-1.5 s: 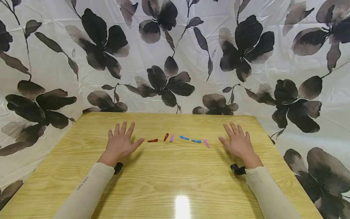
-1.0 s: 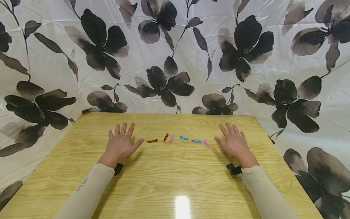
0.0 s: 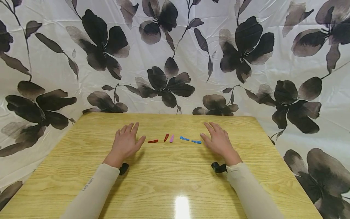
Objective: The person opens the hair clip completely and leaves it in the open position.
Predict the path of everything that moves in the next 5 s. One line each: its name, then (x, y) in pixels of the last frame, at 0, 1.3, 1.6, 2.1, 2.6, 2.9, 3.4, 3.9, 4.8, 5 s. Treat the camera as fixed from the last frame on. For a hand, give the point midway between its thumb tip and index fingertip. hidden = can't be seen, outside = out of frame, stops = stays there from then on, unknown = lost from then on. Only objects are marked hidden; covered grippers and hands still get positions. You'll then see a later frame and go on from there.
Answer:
left hand: (137, 129) (141, 131) (141, 131) (142, 133) (142, 135) (142, 136) (143, 138) (142, 140) stops
right hand: (197, 128) (176, 130) (171, 130) (164, 130) (160, 133) (158, 134) (155, 137) (153, 137) (151, 141) (151, 141)

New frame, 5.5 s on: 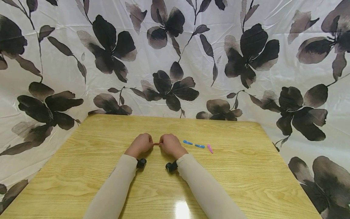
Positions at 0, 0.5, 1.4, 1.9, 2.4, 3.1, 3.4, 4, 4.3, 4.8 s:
red snap hair clip: (156, 144) (159, 143) (166, 140) (172, 142) (176, 144) stops
left hand: (146, 144) (151, 142) (159, 141) (165, 142) (168, 144) stops
right hand: (155, 144) (157, 142) (165, 140) (170, 142) (174, 143) (176, 144) stops

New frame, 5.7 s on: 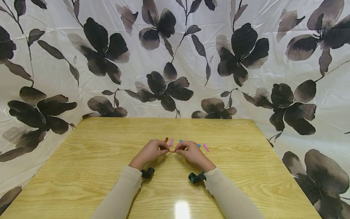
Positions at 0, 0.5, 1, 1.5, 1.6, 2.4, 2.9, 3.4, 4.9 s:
red snap hair clip: (172, 151) (172, 155) (172, 157) stops
left hand: (164, 150) (164, 154) (163, 156) (163, 157) (163, 157) (163, 155) (161, 150) (159, 145) (156, 145)
right hand: (170, 150) (170, 153) (170, 156) (170, 156) (171, 156) (171, 155) (169, 150) (166, 144) (162, 139)

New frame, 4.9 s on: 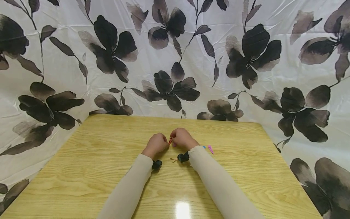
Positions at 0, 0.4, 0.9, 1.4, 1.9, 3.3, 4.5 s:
right hand: (167, 139) (167, 140) (166, 140) (166, 139) (167, 138) (169, 141) (172, 145)

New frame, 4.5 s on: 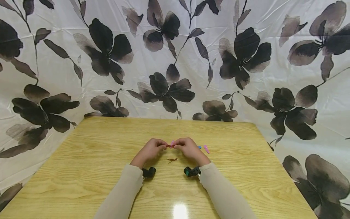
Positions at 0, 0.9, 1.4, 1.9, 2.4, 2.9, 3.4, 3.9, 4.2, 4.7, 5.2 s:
red snap hair clip: (170, 146) (171, 148) (171, 148) (171, 148) (171, 148) (171, 149) (171, 151) (170, 152) stops
left hand: (162, 145) (163, 147) (163, 148) (163, 148) (164, 148) (164, 149) (163, 150) (162, 151) stops

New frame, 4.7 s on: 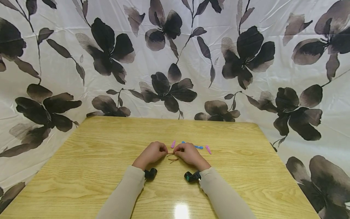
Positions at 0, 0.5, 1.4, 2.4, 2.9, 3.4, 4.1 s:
left hand: (162, 152) (162, 153) (162, 153) (165, 147) stops
right hand: (169, 152) (169, 152) (169, 152) (170, 147) (170, 142) (169, 139) (170, 139)

